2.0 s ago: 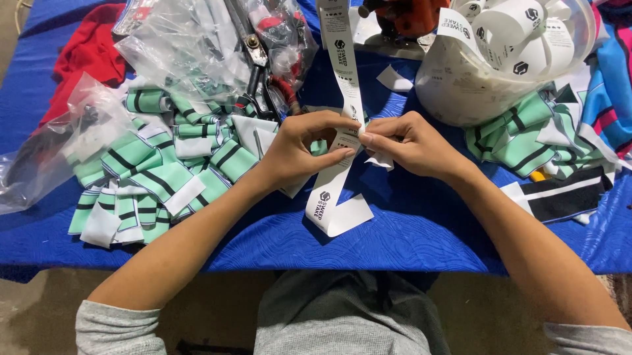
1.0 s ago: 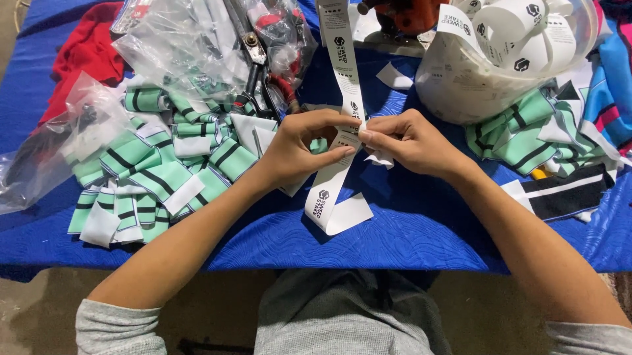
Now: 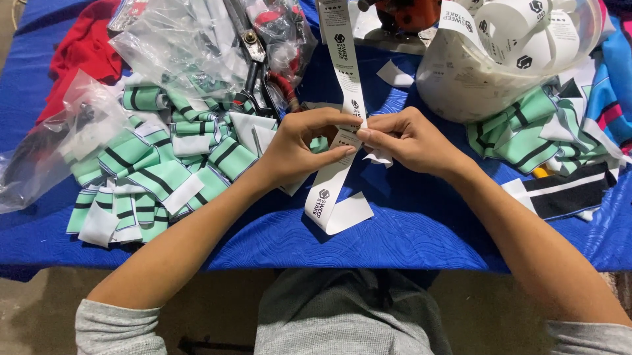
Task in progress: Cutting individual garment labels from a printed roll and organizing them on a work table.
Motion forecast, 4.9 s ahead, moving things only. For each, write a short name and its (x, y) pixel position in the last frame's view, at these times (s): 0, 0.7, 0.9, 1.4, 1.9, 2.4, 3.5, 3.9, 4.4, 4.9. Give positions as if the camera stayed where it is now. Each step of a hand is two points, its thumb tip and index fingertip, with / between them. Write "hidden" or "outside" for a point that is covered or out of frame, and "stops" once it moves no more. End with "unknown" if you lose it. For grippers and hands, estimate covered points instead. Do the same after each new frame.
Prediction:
long white printed label ribbon: (353, 97) (353, 98) (350, 96) (330, 53) (334, 51) (334, 51) (334, 51) (334, 51) (329, 52) (332, 56)
thread snips wrapped in white cloth: (379, 148) (379, 148) (378, 146) (389, 121) stops
cut length of white label ribbon: hidden hidden hidden (323, 178) (363, 119) (351, 134) (359, 125) (570, 43) (480, 50) (492, 37)
left hand: (352, 150)/(362, 118) (353, 151)/(363, 117) (352, 147)/(360, 112) (340, 127)/(334, 84) (357, 148)/(360, 126) (348, 128)/(349, 122) (349, 130)/(339, 144) (349, 143)/(353, 109) (335, 132)/(337, 121) (334, 127)/(328, 130)
right hand: (361, 135)/(356, 152) (360, 136)/(347, 142) (363, 130)/(353, 138) (351, 135)/(374, 132) (395, 98)/(388, 87) (360, 122)/(362, 124) (363, 124)/(366, 105) (578, 22)/(587, 27) (474, 57)/(483, 50) (497, 30)/(498, 54)

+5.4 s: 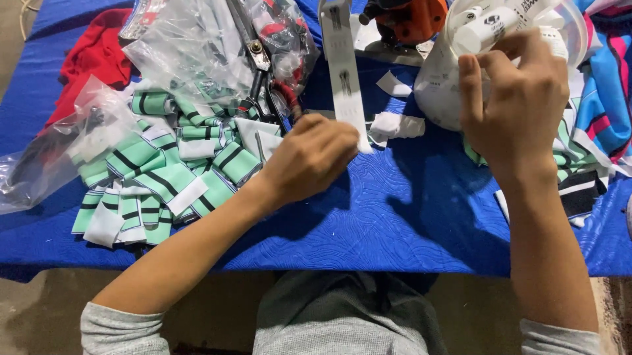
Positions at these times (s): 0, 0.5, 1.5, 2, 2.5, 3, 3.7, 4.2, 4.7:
long white printed label ribbon: (344, 79) (333, 94) (338, 91) (331, 92) (344, 95) (353, 99) stops
thread snips wrapped in white cloth: (391, 125) (391, 125) (391, 125) (385, 111) (374, 150) (374, 154) stops
cut length of white label ribbon: (482, 34) (479, 50) stops
left hand: (356, 151)/(355, 147) (364, 178)/(366, 165) (348, 134)/(348, 111) (333, 120)/(335, 105) (342, 135)/(346, 107) (349, 147)/(357, 115) stops
right hand: (467, 58)/(477, 61) (486, 67)/outside (357, 137)/(359, 140) (385, 116)/(379, 97) (371, 135)/(353, 151) (367, 142)/(351, 149) stops

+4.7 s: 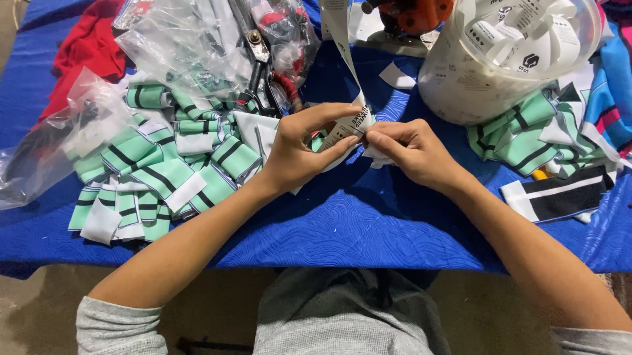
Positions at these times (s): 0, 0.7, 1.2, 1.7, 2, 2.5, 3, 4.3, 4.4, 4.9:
long white printed label ribbon: (359, 91) (359, 91) (360, 91) (360, 92) (360, 91) (360, 92) (359, 88) (339, 64) (338, 63) (343, 63)
thread snips wrapped in white cloth: (377, 150) (378, 150) (374, 149) (374, 149) (373, 149) (371, 149) (372, 149) (390, 121) stops
short white label piece: hidden hidden hidden hidden hidden hidden hidden (373, 121) (428, 83) (521, 29)
left hand: (355, 140)/(361, 106) (354, 139)/(360, 107) (355, 139)/(361, 107) (356, 139)/(362, 107) (356, 140)/(362, 107) (357, 140)/(363, 108) (359, 140)/(362, 106) (355, 127)/(352, 99) (341, 119)/(344, 101) (346, 130)/(333, 73)
right hand: (368, 136)/(352, 140) (368, 135)/(354, 140) (364, 133)/(350, 138) (367, 133)/(352, 137) (366, 133)/(352, 132) (360, 133)/(345, 128) (365, 133)/(353, 128) (389, 116)/(388, 92) (446, 83)/(449, 72) (485, 75)/(491, 62)

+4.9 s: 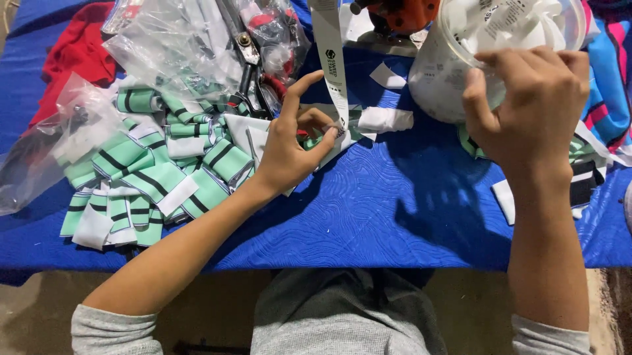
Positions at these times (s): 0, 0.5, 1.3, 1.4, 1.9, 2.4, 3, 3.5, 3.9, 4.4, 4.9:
long white printed label ribbon: (331, 64) (331, 81) (326, 88) (322, 88) (338, 92) (338, 97) (342, 105) (338, 122) (339, 121) (310, 123) (304, 125)
thread snips wrapped in white cloth: (380, 119) (380, 119) (377, 117) (389, 110) (386, 118) (382, 129) (394, 125) (387, 129) (385, 131) (371, 138) (371, 126)
short white label piece: (504, 28) (495, 16) stops
left hand: (336, 131)/(321, 74) (343, 161)/(350, 112) (338, 145)/(335, 112) (338, 149)/(333, 107) (350, 152)/(353, 125) (335, 123)/(325, 88) (350, 154)/(340, 100) (336, 141)/(321, 93) (341, 141)/(341, 119) (312, 112)/(317, 95) (311, 105)/(314, 93)
right hand: (472, 73)/(478, 60) (466, 63)/(490, 62) (386, 128)/(378, 101) (391, 123)/(392, 99) (356, 133)/(367, 129) (350, 149)/(360, 144) (358, 136)/(372, 134) (350, 143)/(364, 140) (349, 149)/(365, 143) (368, 112)/(346, 135) (359, 108)/(349, 130)

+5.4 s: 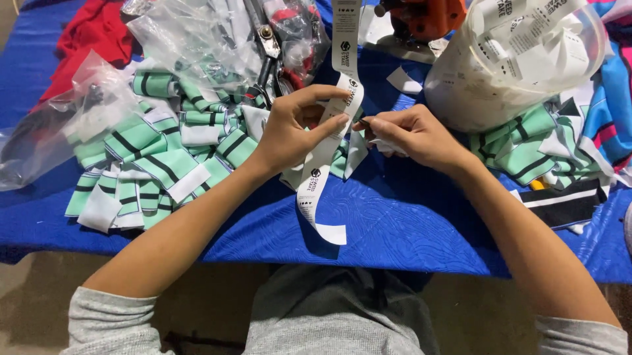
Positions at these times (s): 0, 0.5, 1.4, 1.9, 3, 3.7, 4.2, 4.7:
long white printed label ribbon: (336, 123) (345, 119) (348, 120) (349, 120) stops
left hand: (347, 119)/(352, 93) (351, 133)/(360, 101) (354, 137)/(365, 104) (355, 136)/(364, 104) (357, 136)/(367, 104) (357, 138)/(367, 107) stops
right hand: (369, 119)/(361, 143) (369, 126)/(354, 128) (369, 128)/(356, 137) (369, 127)/(356, 138) (368, 127)/(354, 128) (368, 127)/(358, 137) (367, 127)/(362, 145) (365, 126)/(360, 142)

